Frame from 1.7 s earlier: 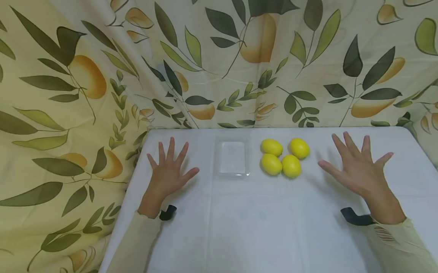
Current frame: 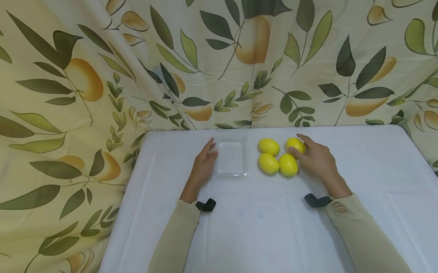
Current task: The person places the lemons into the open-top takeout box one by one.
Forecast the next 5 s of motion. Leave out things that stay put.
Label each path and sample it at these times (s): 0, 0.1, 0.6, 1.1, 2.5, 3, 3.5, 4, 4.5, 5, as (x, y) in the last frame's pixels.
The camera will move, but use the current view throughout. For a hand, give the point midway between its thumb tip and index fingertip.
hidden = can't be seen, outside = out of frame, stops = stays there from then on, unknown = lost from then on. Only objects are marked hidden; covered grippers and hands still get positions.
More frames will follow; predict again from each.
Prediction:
yellow lemon: (295, 147) (295, 147) (295, 145) (284, 138) (228, 139) (227, 143) (227, 144) stops
right hand: (301, 141) (300, 141) (300, 140) (288, 134) (231, 136) (231, 141) (231, 142) (244, 133) (270, 131) (274, 138)

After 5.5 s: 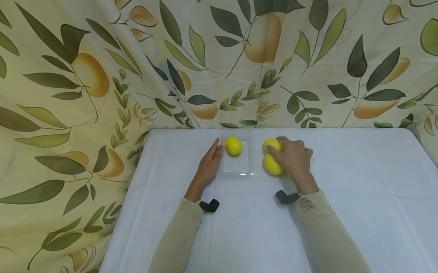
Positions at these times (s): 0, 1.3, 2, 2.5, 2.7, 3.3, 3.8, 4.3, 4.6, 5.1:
yellow lemon: (273, 146) (266, 137) (247, 138) (243, 139) (243, 139) (243, 141) (243, 143) (241, 146) stops
right hand: (280, 142) (273, 132) (253, 133) (251, 134) (251, 135) (249, 139) (250, 142) (249, 143) (251, 141) (271, 134)

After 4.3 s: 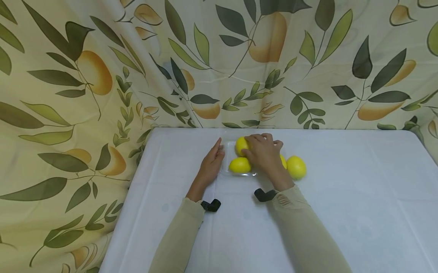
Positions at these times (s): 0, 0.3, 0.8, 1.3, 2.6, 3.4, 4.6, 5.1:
yellow lemon: (296, 168) (296, 168) (296, 168) (296, 168) (297, 168) (298, 169) (276, 148) (251, 142)
right hand: (251, 144) (253, 142) (274, 134) (300, 140) (303, 166) (303, 167) (281, 146) (257, 140)

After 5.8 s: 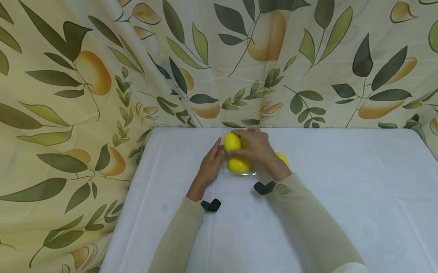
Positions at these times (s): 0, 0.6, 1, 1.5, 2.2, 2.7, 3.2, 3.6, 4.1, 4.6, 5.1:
yellow lemon: (283, 159) (283, 159) (283, 159) (283, 159) (283, 159) (283, 159) (283, 159) (276, 163) (275, 161) (275, 160) (271, 151)
right hand: (238, 142) (235, 140) (235, 142) (236, 143) (259, 132) (283, 143) (286, 159) (285, 165) (283, 162) (282, 159) (279, 147)

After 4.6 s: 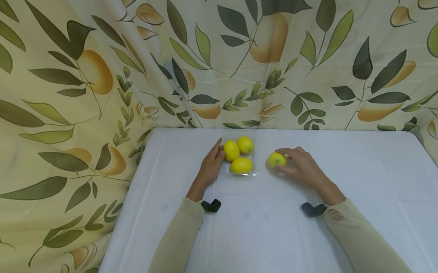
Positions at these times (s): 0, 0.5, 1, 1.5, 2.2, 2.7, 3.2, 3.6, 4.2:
yellow lemon: (277, 160) (274, 151) (258, 145) (249, 149) (250, 149) (249, 148) (248, 149) (248, 149) (246, 152)
right hand: (282, 160) (280, 148) (264, 142) (255, 145) (254, 147) stops

